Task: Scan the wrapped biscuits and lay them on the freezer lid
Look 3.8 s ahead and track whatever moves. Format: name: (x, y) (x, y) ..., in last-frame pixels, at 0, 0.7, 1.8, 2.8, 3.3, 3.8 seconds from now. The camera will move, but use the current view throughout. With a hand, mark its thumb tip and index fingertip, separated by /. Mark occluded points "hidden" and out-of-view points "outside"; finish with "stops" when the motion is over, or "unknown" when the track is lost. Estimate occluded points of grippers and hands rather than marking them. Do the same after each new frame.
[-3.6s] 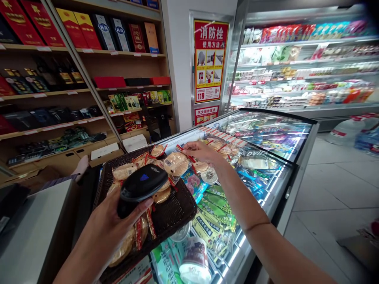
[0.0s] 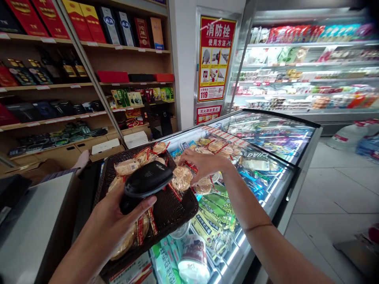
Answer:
black handheld barcode scanner: (147, 181) (140, 178) (140, 179) hidden hidden (125, 178)
wrapped round biscuit: (181, 178) (198, 165) hidden (197, 171) stops
wrapped round biscuit: hidden hidden (162, 180) (178, 156) (179, 155) (193, 154)
right hand: (190, 186)/(179, 168) (206, 174)/(200, 161) (172, 170)/(167, 176) (192, 150)/(189, 155) (193, 149)/(189, 154) (205, 152)/(200, 155)

